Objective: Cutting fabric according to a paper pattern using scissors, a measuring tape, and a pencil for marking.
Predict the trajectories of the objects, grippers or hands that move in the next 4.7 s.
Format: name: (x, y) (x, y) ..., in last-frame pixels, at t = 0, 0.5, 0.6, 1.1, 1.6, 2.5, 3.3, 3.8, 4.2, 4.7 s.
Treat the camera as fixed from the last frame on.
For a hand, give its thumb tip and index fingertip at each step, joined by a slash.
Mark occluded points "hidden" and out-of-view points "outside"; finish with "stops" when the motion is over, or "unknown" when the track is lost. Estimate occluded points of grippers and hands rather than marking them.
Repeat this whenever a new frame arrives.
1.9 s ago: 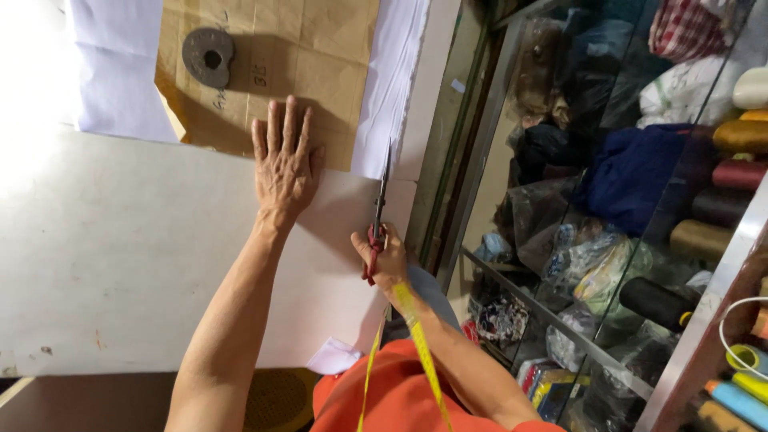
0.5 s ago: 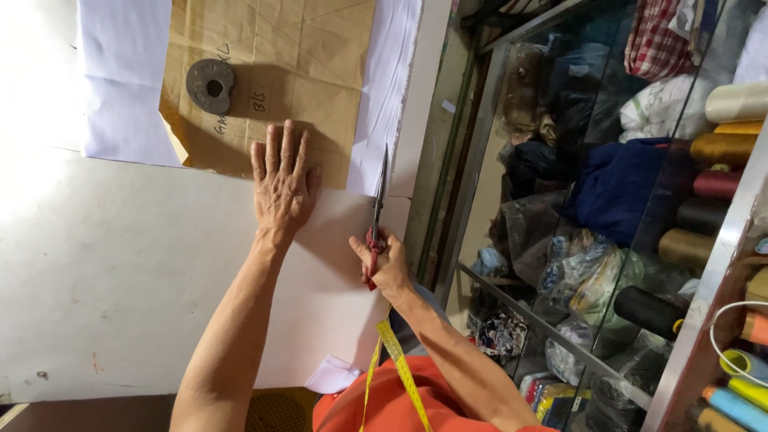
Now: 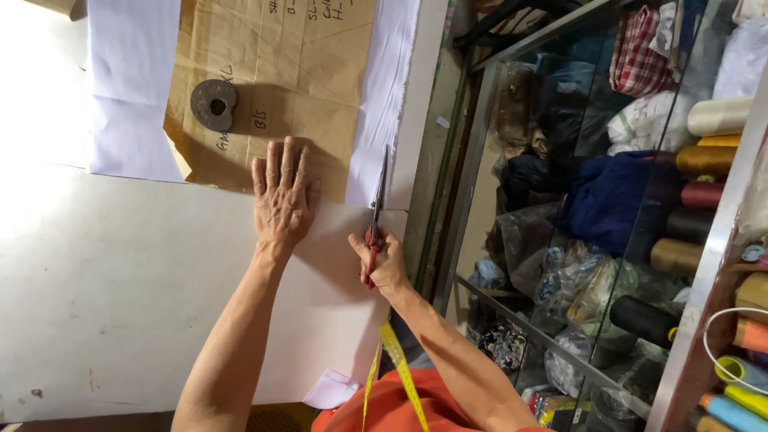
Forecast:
red-handled scissors: (377, 221) (380, 206) (379, 207) (380, 207) (382, 193) (385, 170) (385, 158) (388, 143) (392, 132) (394, 123)
right hand: (350, 235)/(365, 244) (352, 218)/(368, 224) (353, 220)/(368, 226) (353, 221)/(366, 227) (355, 209)/(368, 216) (356, 179)/(373, 192) (356, 165)/(372, 179) (361, 149)/(375, 163) (367, 131)/(379, 150) (369, 124)/(382, 141)

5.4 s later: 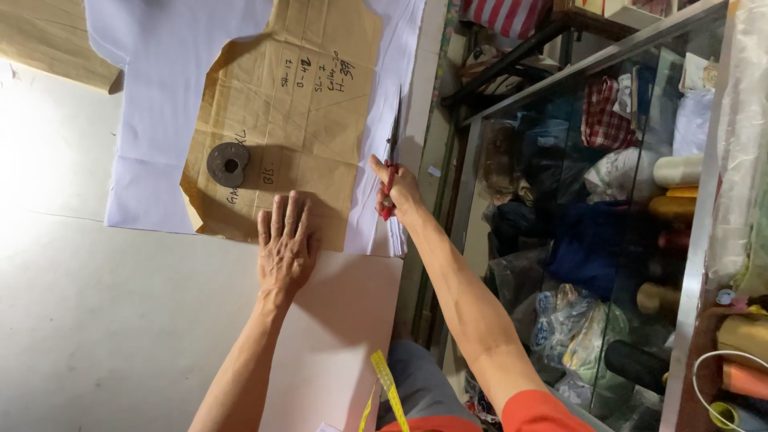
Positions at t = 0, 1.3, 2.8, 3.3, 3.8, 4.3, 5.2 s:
red-handled scissors: (392, 158) (396, 135) (401, 117) (405, 104) (407, 88) (409, 78) (411, 72)
right hand: (370, 158)/(380, 173) (373, 137)/(386, 149) (376, 118)/(390, 131) (379, 108)/(395, 123) (381, 87)/(397, 106) (383, 73)/(396, 97) (383, 74)/(398, 89)

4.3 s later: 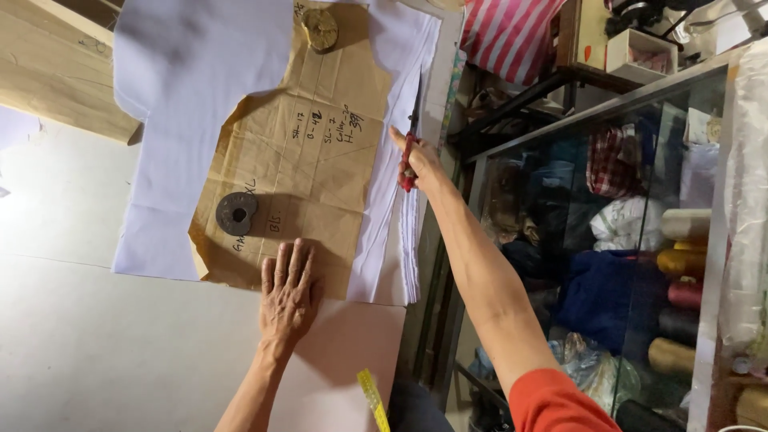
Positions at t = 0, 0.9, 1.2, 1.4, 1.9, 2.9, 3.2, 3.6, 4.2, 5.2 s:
red-handled scissors: (413, 132) (415, 125) (416, 116) (417, 113) (422, 101) (476, 94) (483, 84) (503, 90) (456, 48) outside
left hand: (323, 283)/(314, 250) (323, 285)/(315, 252) (323, 284)/(315, 250) (322, 283)/(315, 250) (324, 283)/(316, 250) (344, 253)/(333, 225) (397, 222)/(386, 198) (398, 214)/(390, 193) (433, 194)/(411, 188) (366, 288)/(370, 297)
right hand: (388, 128)/(400, 148) (388, 127)/(403, 140) (392, 109)/(406, 131) (391, 110)/(406, 128) (399, 93)/(412, 117) (486, 94)/(473, 112) (492, 90)/(496, 101) (517, 98)/(515, 99) (484, 67)/(472, 57) (436, 7)/outside

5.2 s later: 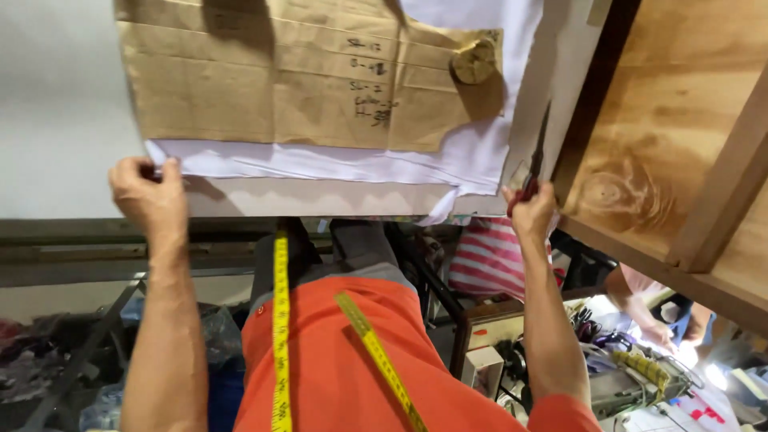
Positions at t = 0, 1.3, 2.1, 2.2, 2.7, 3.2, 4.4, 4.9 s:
yellow measuring tape: (380, 358) (545, 303) (437, 277) (435, 274) (406, 272) (396, 275) (390, 273) (396, 199)
left hand: (165, 162)/(153, 169) (352, 317)/(360, 316) (437, 165)/(439, 168) (437, 165)/(439, 168) (433, 159)/(438, 151) (433, 168)/(443, 161) (427, 176)/(437, 172) (421, 186)/(439, 170)
right hand: (502, 189)/(527, 187) (604, 213)/(617, 213) (447, 202)/(435, 206) (447, 199)/(432, 206) (430, 202)/(428, 210) (429, 200)/(422, 209) (426, 210)/(430, 224) (435, 194)/(436, 206)

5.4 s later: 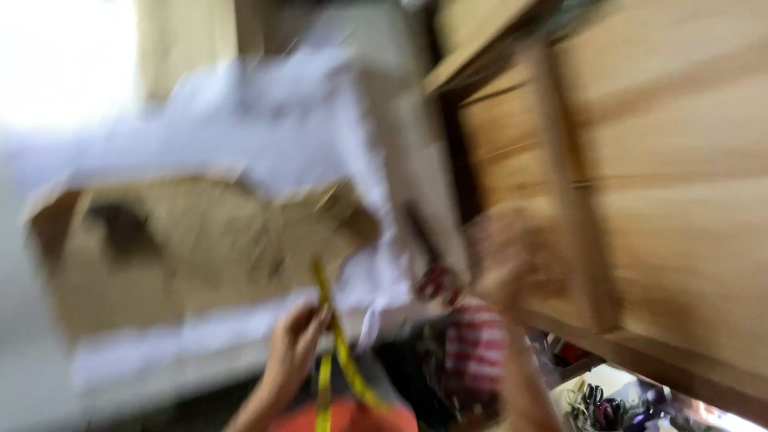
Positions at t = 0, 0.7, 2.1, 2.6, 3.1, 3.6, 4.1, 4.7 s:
yellow measuring tape: (336, 336) (212, 409) (108, 420) (122, 412) (119, 409) (121, 407) (118, 406) (113, 406)
yellow pencil: hidden hidden (228, 359) (222, 352) (211, 325) (189, 344) (161, 321) (139, 309)
left hand: (328, 314)/(330, 326) (160, 386)/(172, 380) (63, 403)/(78, 410) (75, 400)/(88, 408) (73, 400)/(85, 408) (74, 399)/(85, 407) (74, 400)/(83, 409) (69, 400)/(79, 410)
right hand: (466, 229)/(461, 245) (435, 191)/(432, 187) (130, 384)/(122, 379) (122, 374)/(112, 370) (42, 354)/(82, 360) (72, 371)/(76, 371) (48, 367)/(42, 364) (69, 356)/(58, 337)

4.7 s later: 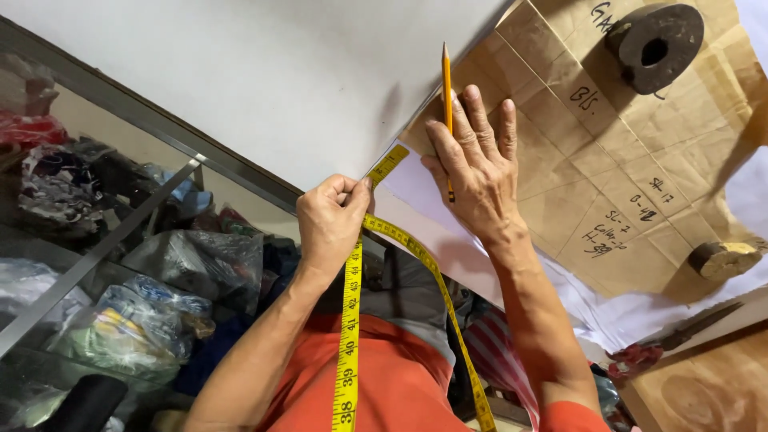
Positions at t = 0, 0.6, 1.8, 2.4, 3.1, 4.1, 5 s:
yellow measuring tape: (408, 242) (408, 243) (392, 249) (377, 260) (377, 261) outside outside
yellow pencil: (448, 122) (447, 122) (443, 121) (456, 134) (457, 206) (628, 351) (639, 367)
brown paper pattern: (606, 162) (606, 162) (606, 162) (606, 162) (606, 162) (606, 162) (610, 186)
left hand: (363, 182)/(367, 203) (361, 182)/(366, 203) (381, 172)/(389, 158) (378, 180)/(392, 167) (376, 173)/(391, 167) (358, 187)/(355, 193) (455, 135)/(453, 149)
right hand: (422, 156)/(429, 119) (404, 154)/(426, 122) (399, 147)/(424, 120) (410, 177)/(429, 141) (444, 197)/(436, 192) (629, 343)/(641, 344) (620, 363)/(625, 364)

